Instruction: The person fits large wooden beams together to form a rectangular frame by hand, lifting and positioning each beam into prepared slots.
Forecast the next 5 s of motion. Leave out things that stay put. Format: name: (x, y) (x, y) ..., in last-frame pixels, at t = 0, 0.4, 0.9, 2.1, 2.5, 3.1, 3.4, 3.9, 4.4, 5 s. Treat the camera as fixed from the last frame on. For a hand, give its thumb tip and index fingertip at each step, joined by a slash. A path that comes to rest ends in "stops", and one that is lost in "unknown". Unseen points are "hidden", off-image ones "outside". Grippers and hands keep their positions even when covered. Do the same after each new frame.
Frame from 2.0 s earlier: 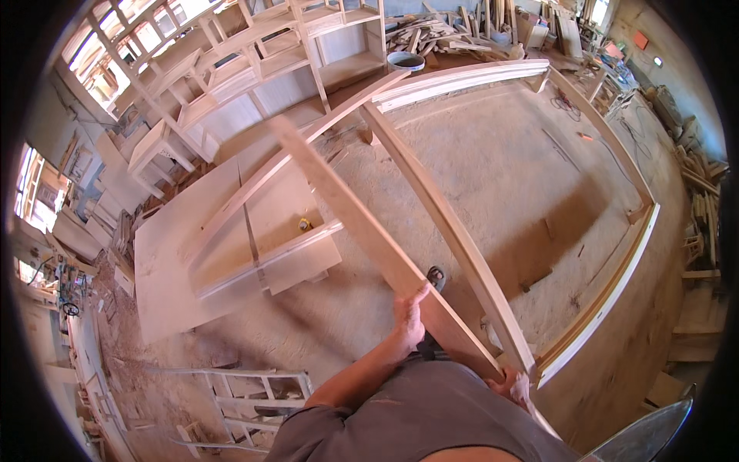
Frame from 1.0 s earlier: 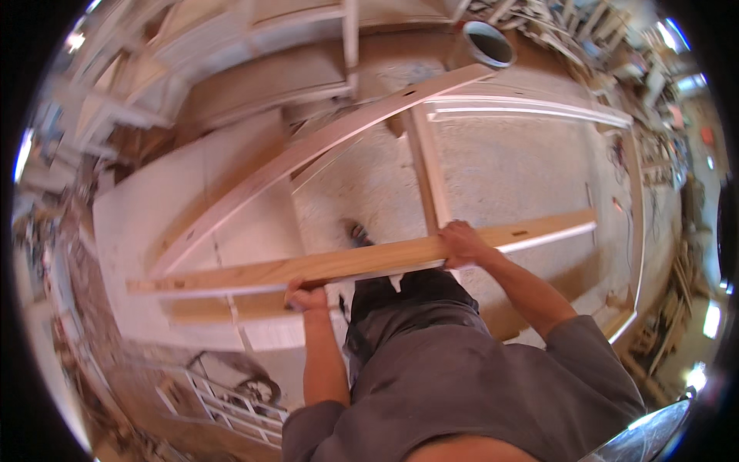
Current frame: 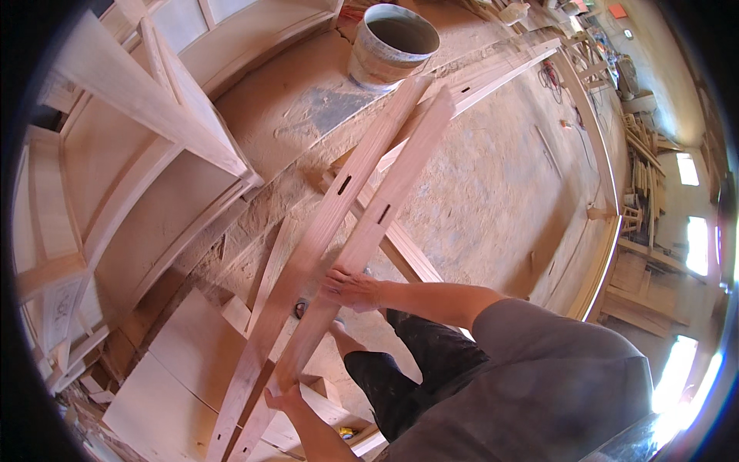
long mitered wooden beam with slots: (322, 314) (323, 292) (308, 287) (275, 259) (269, 262) (265, 269) (265, 269) (296, 275) (337, 272) (357, 279)
long mitered wooden beam with slots: (291, 283) (291, 283) (311, 242) (344, 171) (334, 176) (313, 192) (303, 200) (303, 224) (330, 234) (350, 249)
left hand: (263, 386)/(270, 375) (257, 369)/(256, 374) (319, 283)/(279, 255) (409, 115)/(376, 94) (413, 117)/(380, 97) (414, 113)/(373, 101) (408, 117)/(376, 98) (409, 120)/(380, 100) (412, 125)/(384, 104) (418, 123)/(391, 104)
right hand: (340, 298)/(326, 290) (368, 210)/(370, 214) (373, 199)/(366, 199) (359, 195)/(355, 193) (357, 203)/(353, 198) (356, 202)/(352, 198) (355, 204)/(351, 201) (429, 158)/(432, 155) (427, 102)/(437, 91) (430, 105)/(441, 90)

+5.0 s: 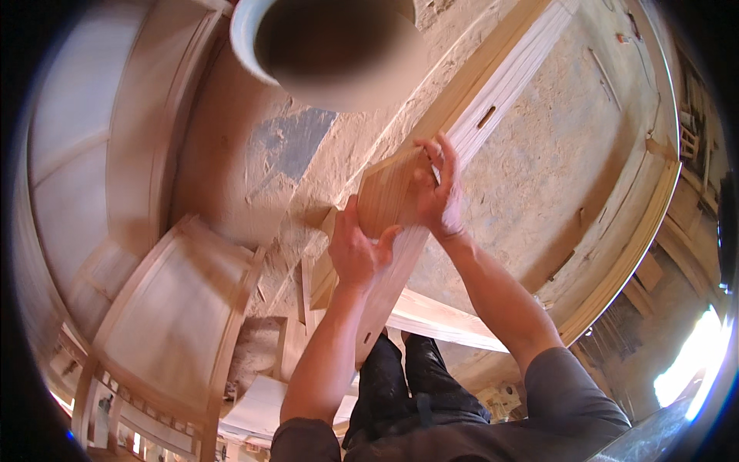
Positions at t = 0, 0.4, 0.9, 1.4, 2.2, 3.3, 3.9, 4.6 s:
long mitered wooden beam with slots: (383, 298) (409, 238) (349, 315) (349, 315) (314, 360) (319, 399) (316, 409) (316, 409)
long mitered wooden beam with slots: (367, 291) (357, 246) (325, 312) (325, 312) (298, 359) (305, 392) (301, 404) (301, 404)
left hand: (400, 227)/(353, 197) (397, 202)/(359, 175) (380, 387)/(349, 386) (336, 387)/(314, 380) (304, 393)/(300, 388) (307, 417)/(309, 421) (326, 421)/(328, 425) (321, 421)/(327, 422)
right hand: (419, 172)/(437, 135) (415, 141)/(417, 117) (458, 129)/(477, 86) (367, 376)/(336, 378) (324, 409)/(304, 413) (326, 406)/(312, 411) (321, 406)/(308, 413) (323, 411)/(308, 415)

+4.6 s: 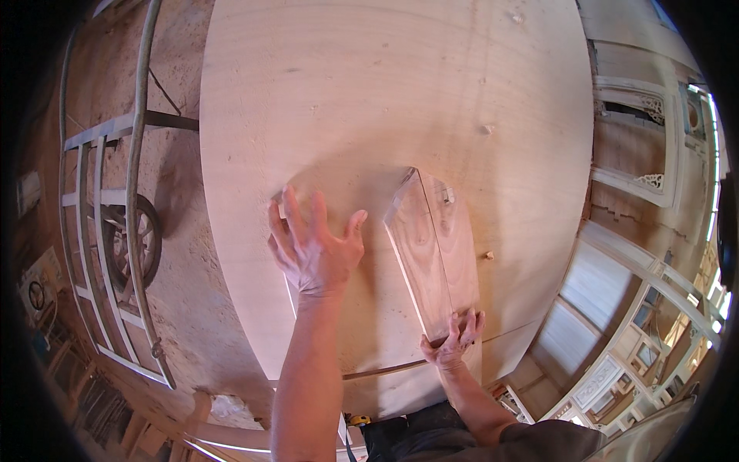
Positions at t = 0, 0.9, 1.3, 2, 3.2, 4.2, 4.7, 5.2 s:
long mitered wooden beam with slots: (436, 312) (436, 312) (436, 312) (432, 392) outside outside outside outside
left hand: (356, 217)/(315, 195) (327, 193)/(286, 167) (415, 365)/(410, 351) (436, 380)/(431, 373) outside/(429, 459) outside outside outside
right hand: (424, 334)/(454, 313) (423, 329)/(445, 307) (433, 337)/(458, 318) (445, 397)/(439, 393) outside outside outside outside

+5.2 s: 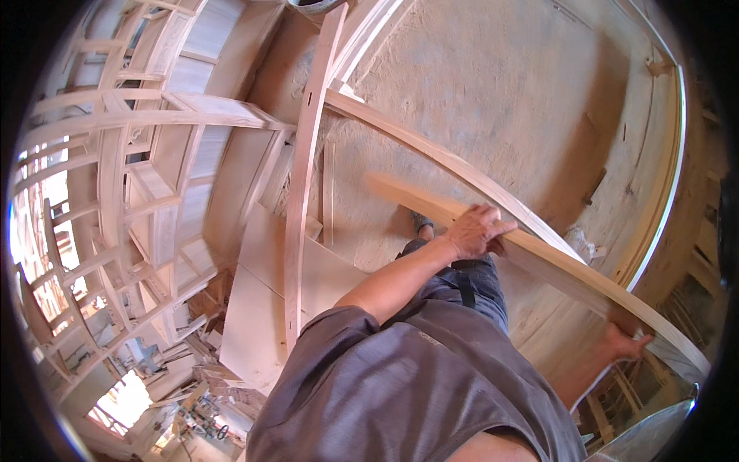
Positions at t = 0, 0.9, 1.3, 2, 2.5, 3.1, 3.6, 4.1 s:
long mitered wooden beam with slots: (543, 260) (454, 202) (474, 209) (499, 217) (495, 212) (488, 203) (491, 197) (450, 160)
left hand: (500, 252)/(513, 222) (425, 190)/(437, 171) (419, 178)/(424, 164) (413, 163)/(427, 150) (408, 159)/(422, 147) (404, 151)/(415, 140) (415, 157)/(425, 143) (424, 166)/(442, 143)
right hand: (654, 336)/(655, 319) (539, 274)/(534, 261) (528, 257)/(519, 246) (531, 239)/(518, 232) (529, 236)/(515, 227) (519, 224)/(502, 218) (526, 221)/(511, 214) (492, 209)/(503, 199)

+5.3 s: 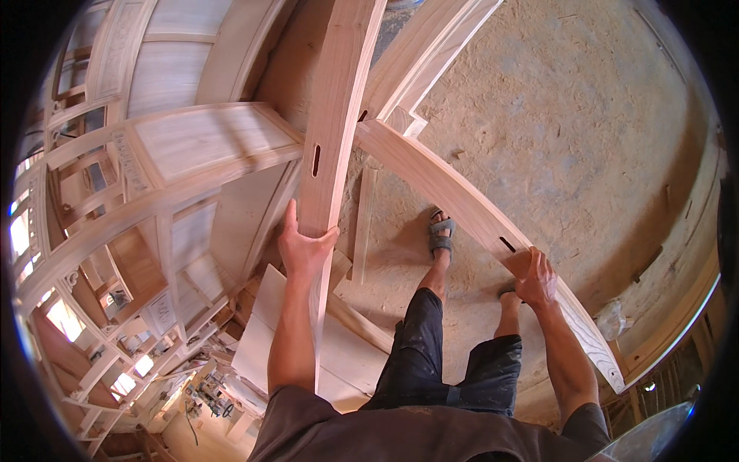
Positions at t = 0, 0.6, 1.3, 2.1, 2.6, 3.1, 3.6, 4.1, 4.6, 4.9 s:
long mitered wooden beam with slots: (318, 219) (380, 307) (441, 307) hidden hidden hidden hidden hidden hidden hidden
left hand: (332, 230)/(287, 200) (427, 307)/(391, 265) (375, 367)/(367, 352) unknown
right hand: (526, 276)/(532, 248) (441, 295)/(436, 257) (479, 259)/(476, 258) unknown

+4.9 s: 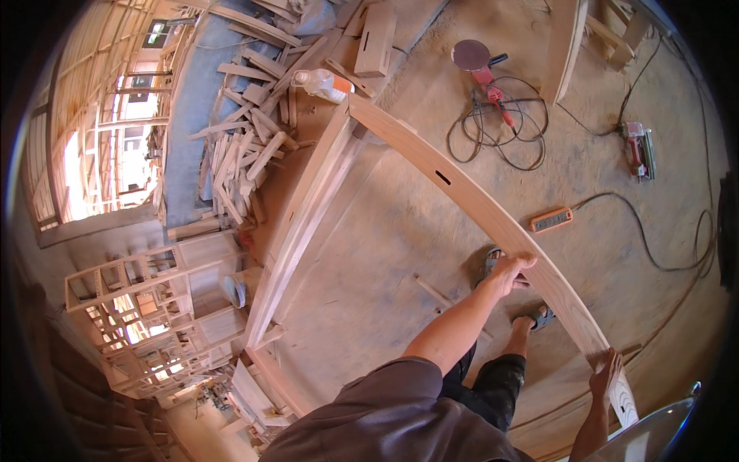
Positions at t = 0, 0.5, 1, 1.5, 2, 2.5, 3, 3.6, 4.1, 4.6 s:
long mitered wooden beam with slots: (525, 254) (545, 292) (563, 306) (571, 316) (592, 344) (608, 369) stops
left hand: (531, 258)/(527, 259) (523, 276)/(539, 262) (490, 240)/(504, 229) (493, 261)/(516, 235) (574, 353)/(599, 330) (597, 377)/(619, 364) stops
right hand: (601, 365)/(610, 347) (588, 362)/(593, 347) (574, 336)/(585, 323) (566, 357)/(592, 346) (593, 424)/(603, 427) (605, 416)/(616, 418) stops

